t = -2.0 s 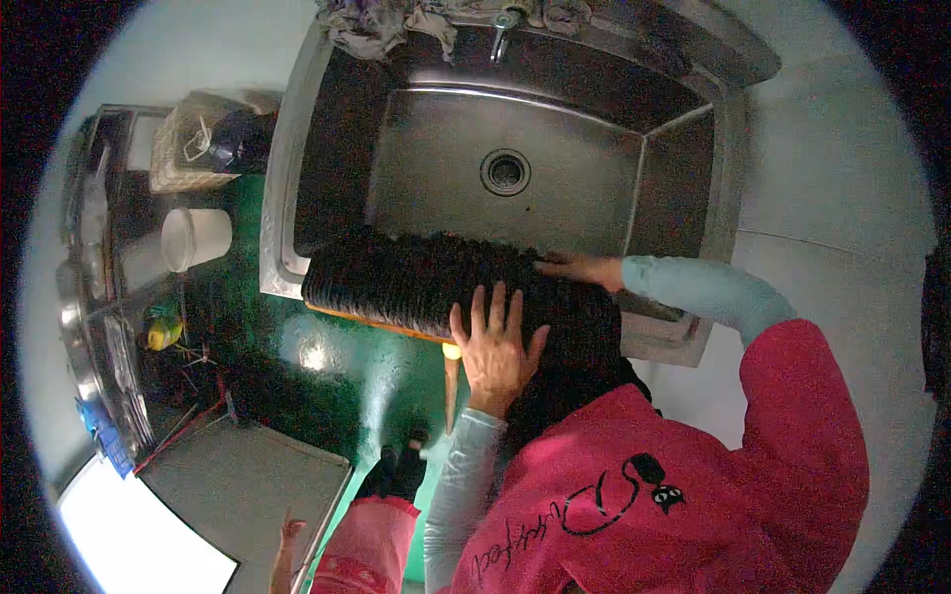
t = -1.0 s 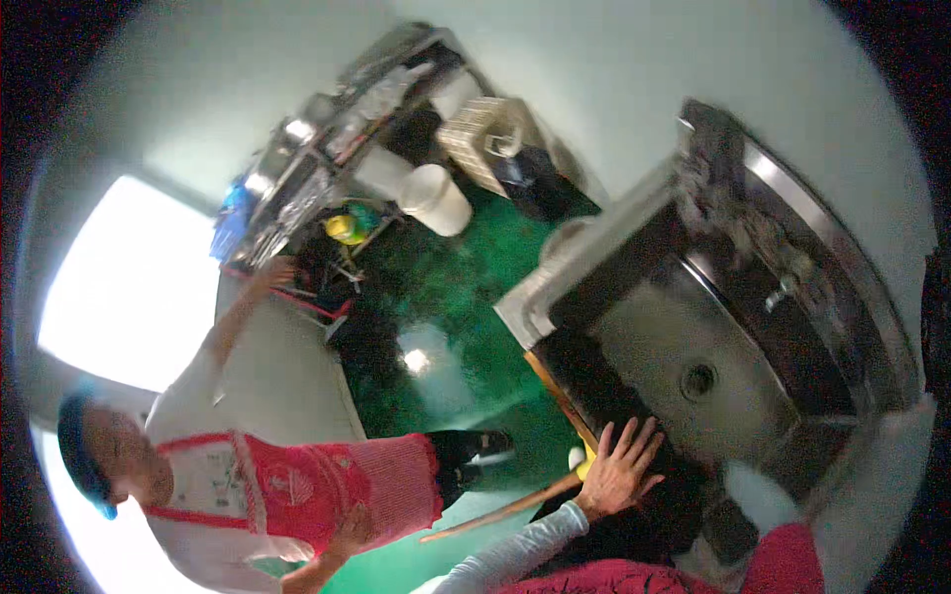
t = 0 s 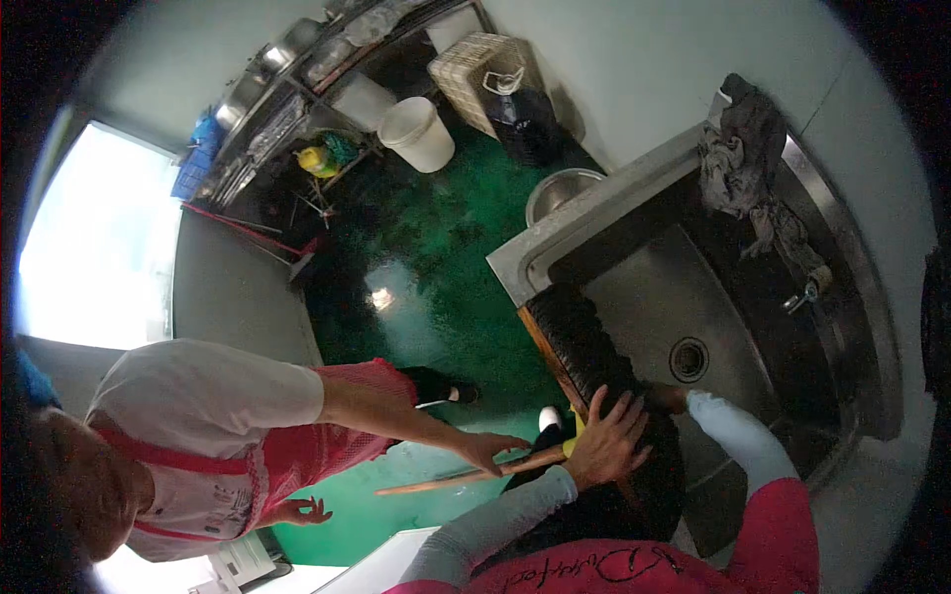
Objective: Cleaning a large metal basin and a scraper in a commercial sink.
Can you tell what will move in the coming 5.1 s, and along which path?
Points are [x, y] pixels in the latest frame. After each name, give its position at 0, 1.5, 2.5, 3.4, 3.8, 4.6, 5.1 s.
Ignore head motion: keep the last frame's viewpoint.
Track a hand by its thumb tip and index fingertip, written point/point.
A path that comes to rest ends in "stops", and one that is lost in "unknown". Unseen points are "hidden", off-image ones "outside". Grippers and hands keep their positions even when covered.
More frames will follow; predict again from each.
wide black mop with wooden handle: [612, 398] [614, 402] [605, 393] [596, 419] [585, 412] [631, 406] [645, 376]
left hand: [649, 447]/[647, 414] [603, 372]/[596, 332] [595, 372]/[595, 347] [589, 325]/[585, 314] [602, 342]/[601, 319] [642, 311]/[644, 300] [660, 327]/[652, 310]
right hand: [632, 383]/[626, 380] [580, 287]/[567, 295] [580, 282]/[564, 296] [648, 324]/[631, 324] [625, 301]/[601, 297] [698, 307]/[677, 295] [682, 302]/[666, 281]

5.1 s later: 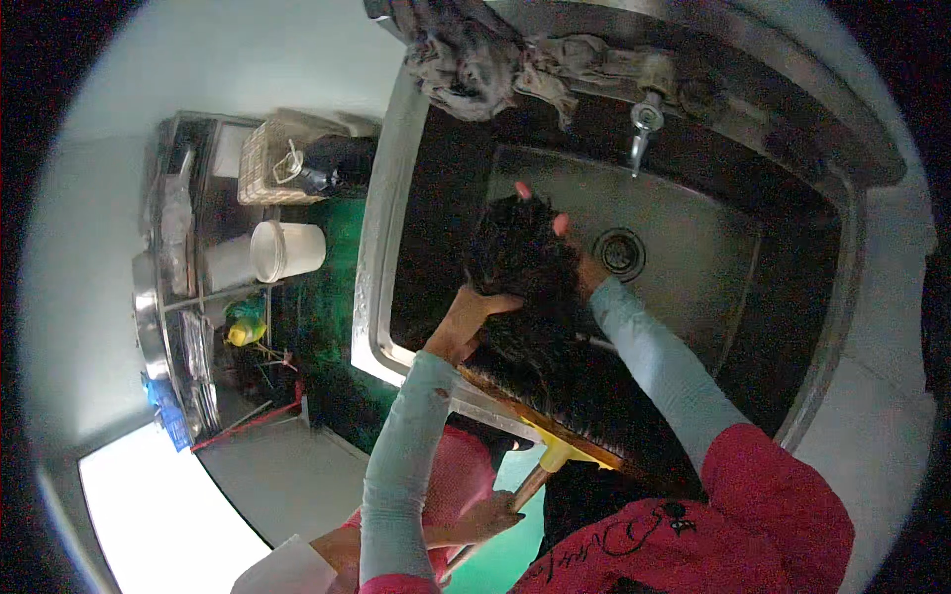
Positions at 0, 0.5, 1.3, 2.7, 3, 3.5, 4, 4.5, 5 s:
wide black mop with wooden handle: [553, 349] [574, 370] [583, 392] [560, 380] [582, 386] [575, 380] [557, 383] [555, 389] [551, 391]
left hand: [521, 299]/[513, 275] [543, 292]/[521, 266] [531, 325]/[517, 271] [608, 352]/[588, 310] [600, 340]/[593, 315] [597, 349]/[602, 328] [613, 333]/[605, 310] [582, 342]/[572, 333] [562, 336]/[556, 334]
right hand: [527, 247]/[509, 227] [485, 266]/[494, 228] [610, 271]/[603, 262] [589, 277]/[593, 268] [609, 281]/[609, 245] [614, 300]/[585, 257] [566, 316]/[582, 283] [655, 344]/[655, 314] [650, 331]/[614, 326]

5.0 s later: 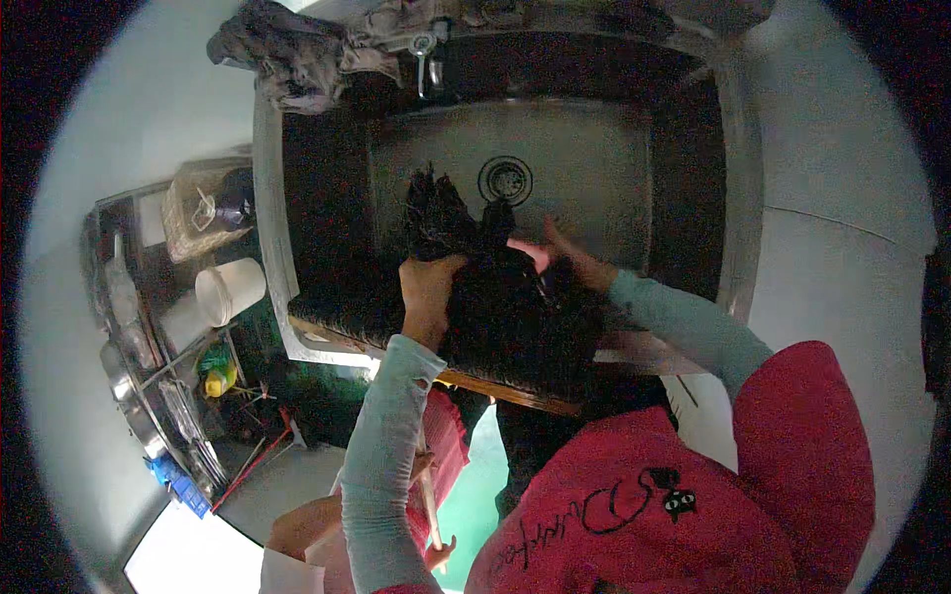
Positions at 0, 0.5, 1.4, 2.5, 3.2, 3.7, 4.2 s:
wide black mop with wooden handle: [468, 312] [408, 325] [349, 356] [362, 487] hidden hidden hidden
left hand: [463, 258]/[459, 259] [368, 243]/[354, 227] [324, 305]/[296, 283] [405, 461]/[373, 448] [351, 266]/[352, 269] [395, 235]/[391, 233] [379, 225]/[387, 225]
right hand: [547, 226]/[519, 236] [555, 249]/[506, 284] [495, 189]/[491, 186] [479, 225]/[475, 218] [308, 166]/[298, 152] [302, 164]/[321, 141] [296, 169]/[315, 149]

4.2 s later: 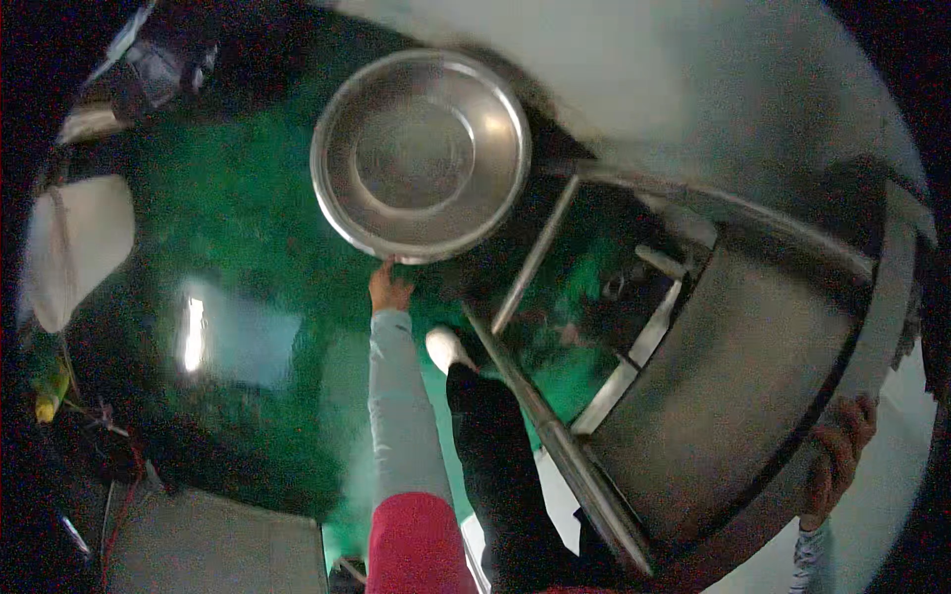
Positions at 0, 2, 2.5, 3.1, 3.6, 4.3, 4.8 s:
large round metal basin: [421, 156] outside [788, 477] [729, 419] [734, 406] stops
dark gray cloth: hidden hidden hidden hidden hidden [743, 444] [728, 418]
metal faucet lever: hidden [846, 411] [849, 410] [854, 420] [857, 429] stops
right hand: [824, 465]/[827, 433] [826, 396]/[843, 360] [832, 393]/[849, 367] [916, 309]/[924, 279] unknown

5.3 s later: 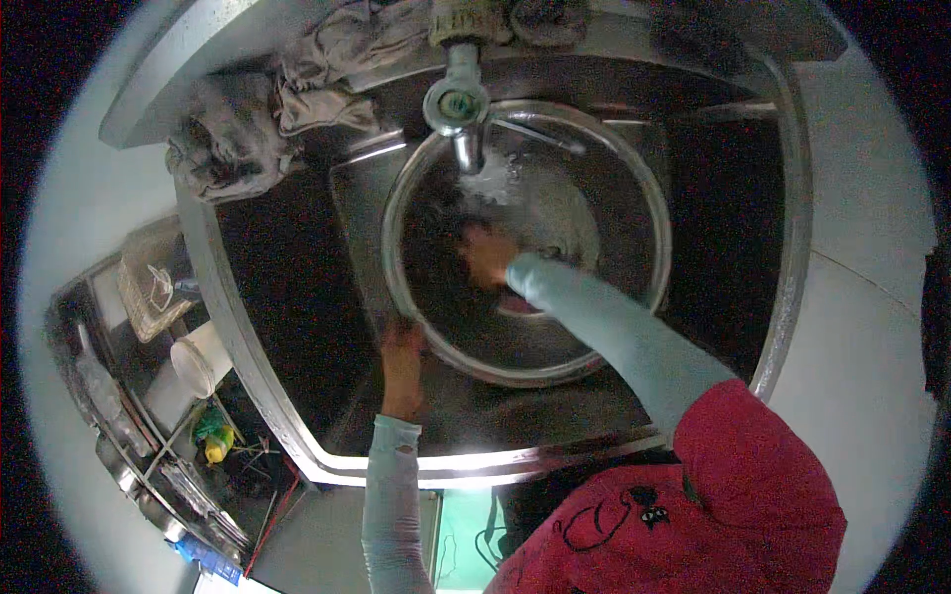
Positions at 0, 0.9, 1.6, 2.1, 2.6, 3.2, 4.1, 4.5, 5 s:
large round metal basin: [528, 242] [522, 244] [519, 249] [518, 249] [481, 317] [460, 318] [486, 306] [514, 300] [550, 244]
dark gray cloth: [468, 260] [553, 186] [413, 233] [570, 275] [424, 364] [446, 222] [501, 305] [515, 384] [594, 193]
left hand: [417, 327]/[397, 302] [431, 322]/[415, 311] [365, 306]/[429, 288] [415, 320]/[417, 319] [373, 343]/[372, 341] [358, 352]/[341, 319] [381, 330]/[339, 296] [405, 314]/[376, 281] [446, 315]/[427, 295]
right hand: [474, 260]/[468, 239] [551, 206]/[555, 203] [404, 276]/[411, 259] [582, 285]/[578, 254] [440, 388]/[424, 366] [469, 253]/[458, 233] [493, 355]/[486, 336] [552, 396]/[534, 377] [591, 211]/[589, 195]

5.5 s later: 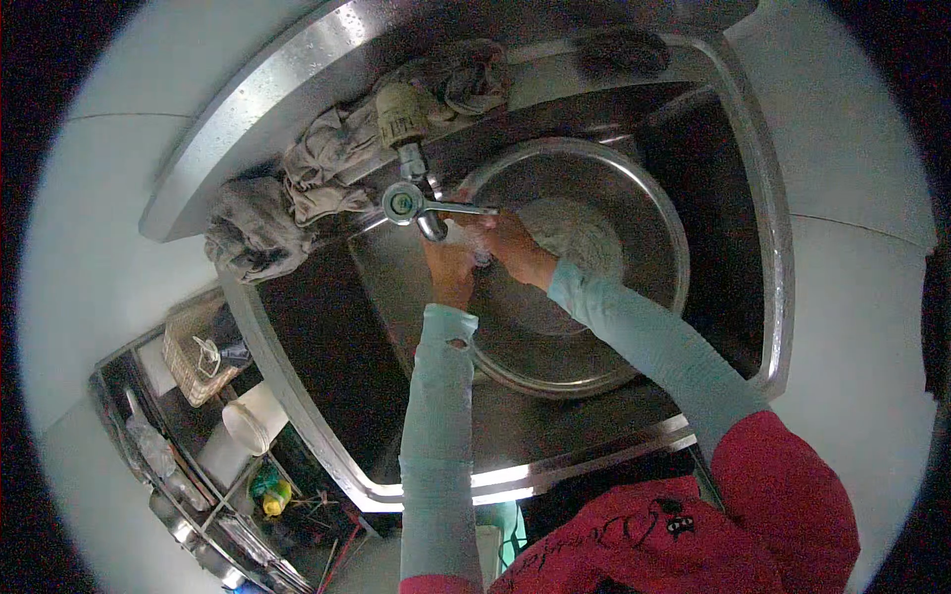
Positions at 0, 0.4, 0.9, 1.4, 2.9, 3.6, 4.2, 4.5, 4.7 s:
large round metal basin: [562, 267] [562, 267] [576, 262] [567, 267] [540, 287] [547, 278] [554, 278] [555, 276] [550, 282]
dark gray cloth: [478, 241] [535, 241] [494, 273] [504, 201] [546, 353] [565, 270] [435, 351] [538, 323] [568, 236]
left hand: [469, 217]/[464, 201] [506, 238]/[498, 224] [459, 295]/[441, 280] [464, 297]/[452, 289] [439, 327]/[431, 324] [431, 342]/[443, 329] [426, 352]/[446, 327] [430, 338]/[456, 322] [440, 346]/[456, 335]
right hand: [472, 237]/[468, 228] [528, 203]/[520, 190] [509, 276]/[506, 263] [505, 186]/[505, 171] [574, 342]/[577, 325] [572, 268]/[567, 245] [434, 362]/[440, 333] [543, 333]/[537, 295] [588, 258]/[586, 224]

